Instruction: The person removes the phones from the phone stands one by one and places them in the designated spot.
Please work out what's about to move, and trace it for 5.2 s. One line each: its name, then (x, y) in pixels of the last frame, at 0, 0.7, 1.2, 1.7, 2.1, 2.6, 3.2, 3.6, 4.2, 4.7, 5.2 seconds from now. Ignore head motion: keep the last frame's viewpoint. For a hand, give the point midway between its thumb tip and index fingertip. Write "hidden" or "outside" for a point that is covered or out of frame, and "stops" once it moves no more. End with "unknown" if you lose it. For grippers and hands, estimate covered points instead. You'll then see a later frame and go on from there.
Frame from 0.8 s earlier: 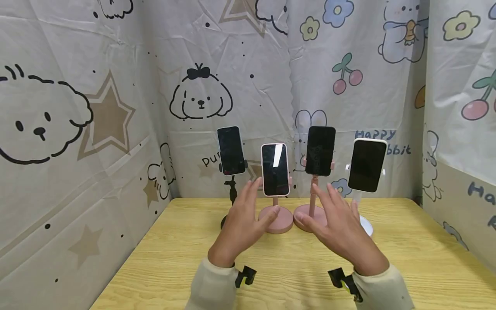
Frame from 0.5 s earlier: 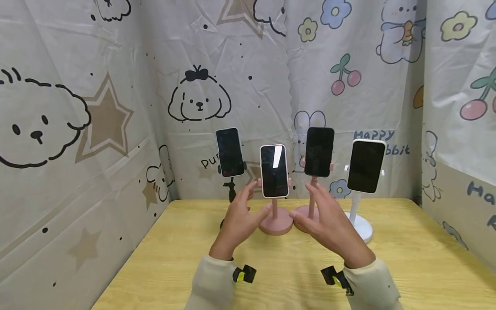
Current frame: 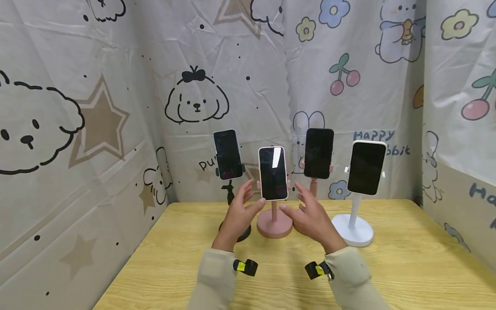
phone in pink case: (273, 173) (273, 173) (273, 174) (273, 178) (274, 182) (277, 190) (277, 197) (278, 199) (279, 203) (281, 208) (283, 209)
short pink phone stand: (274, 211) (274, 211) (274, 211) (274, 216) (275, 219) (275, 227) (275, 234) (278, 238) (280, 244) (283, 251) (283, 252)
left hand: (254, 188) (255, 187) (255, 187) (253, 189) (254, 192) (256, 199) (259, 207) (258, 208) (260, 214) (261, 217) (261, 219)
right hand: (280, 192) (279, 189) (282, 188) (283, 189) (282, 191) (284, 197) (284, 207) (284, 210) (287, 218) (291, 222) (292, 223)

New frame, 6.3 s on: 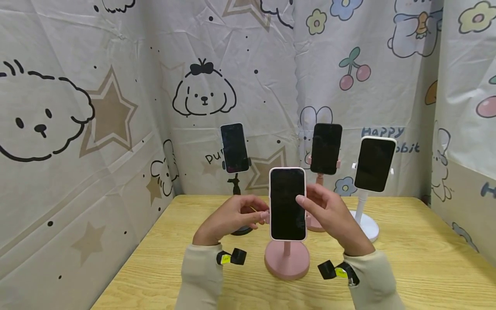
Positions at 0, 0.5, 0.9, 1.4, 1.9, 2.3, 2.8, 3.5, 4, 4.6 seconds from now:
phone in pink case: (288, 204) (288, 204) (289, 205) (288, 205) (290, 205) (291, 206) (289, 207) (289, 205) (280, 216) (278, 215)
short pink phone stand: (287, 247) (286, 247) (288, 248) (287, 248) (286, 249) (286, 250) (288, 251) (287, 249) (288, 256) (288, 257)
right hand: (291, 192) (287, 186) (284, 188) (284, 188) (287, 188) (286, 190) (290, 194) (292, 195) (284, 200) (280, 201)

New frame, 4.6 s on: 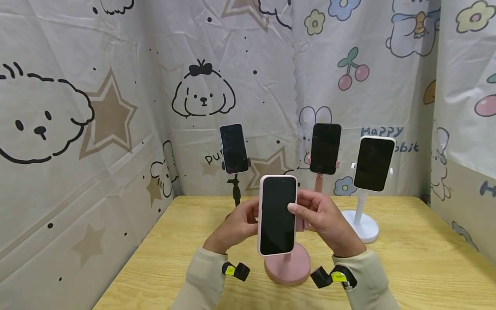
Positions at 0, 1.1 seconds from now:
phone in pink case: (277, 215) (309, 198)
short pink phone stand: (288, 257) (286, 242)
right hand: (279, 201) (312, 184)

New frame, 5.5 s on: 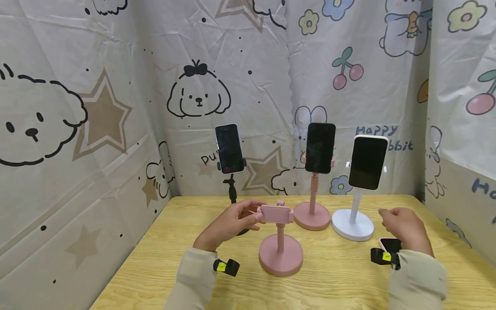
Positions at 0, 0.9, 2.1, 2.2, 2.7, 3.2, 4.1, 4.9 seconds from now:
short pink phone stand: (281, 239) (280, 238) (275, 237) (272, 237) (253, 238) (225, 240) (189, 246) (189, 244)
left hand: (259, 207) (262, 202) (259, 201) (257, 200) (238, 203) (207, 205) (169, 206) (160, 198)
right hand: (372, 209) (289, 209) (272, 211) (269, 210) (247, 210) (214, 212) (177, 212) (179, 210)

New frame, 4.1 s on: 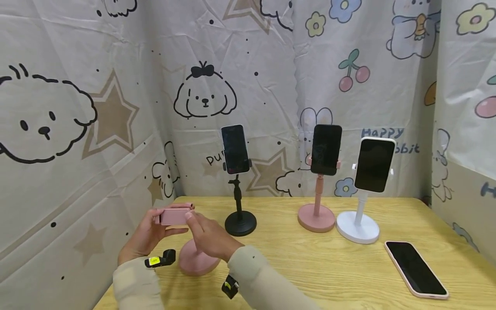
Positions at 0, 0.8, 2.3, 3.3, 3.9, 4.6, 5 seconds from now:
black phone stand: (238, 200) (238, 200) (238, 200) (238, 200) (243, 202) (264, 214) (274, 221)
phone with light blue edge: (236, 149) (236, 149) (236, 149) (236, 149) (240, 151) (267, 160) (276, 165)
left hand: (175, 205) (167, 197) (220, 190) (221, 207) (227, 210) (245, 222) (251, 232)
right hand: (183, 212) (185, 209) (248, 206) (254, 213) (255, 216) (281, 235) (295, 243)

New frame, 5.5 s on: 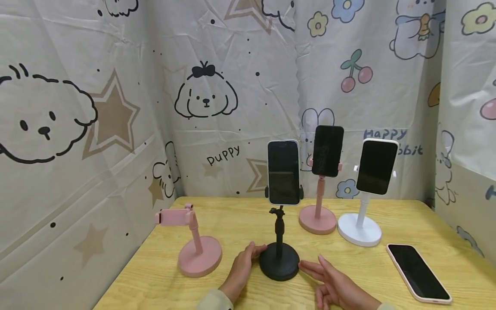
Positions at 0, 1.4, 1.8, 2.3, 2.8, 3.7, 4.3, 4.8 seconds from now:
black phone stand: (279, 232) (280, 237) (280, 237) (279, 237) (279, 238) (281, 248) (283, 253) (283, 253)
phone with light blue edge: (284, 172) (284, 176) (284, 176) (284, 177) (284, 177) (284, 183) (288, 188) (288, 188)
left hand: (255, 240) (252, 237) (252, 201) (259, 185) (263, 188) (261, 188) (267, 198) (266, 206)
right hand: (302, 257) (308, 247) (305, 209) (288, 183) (289, 182) (291, 186) stops

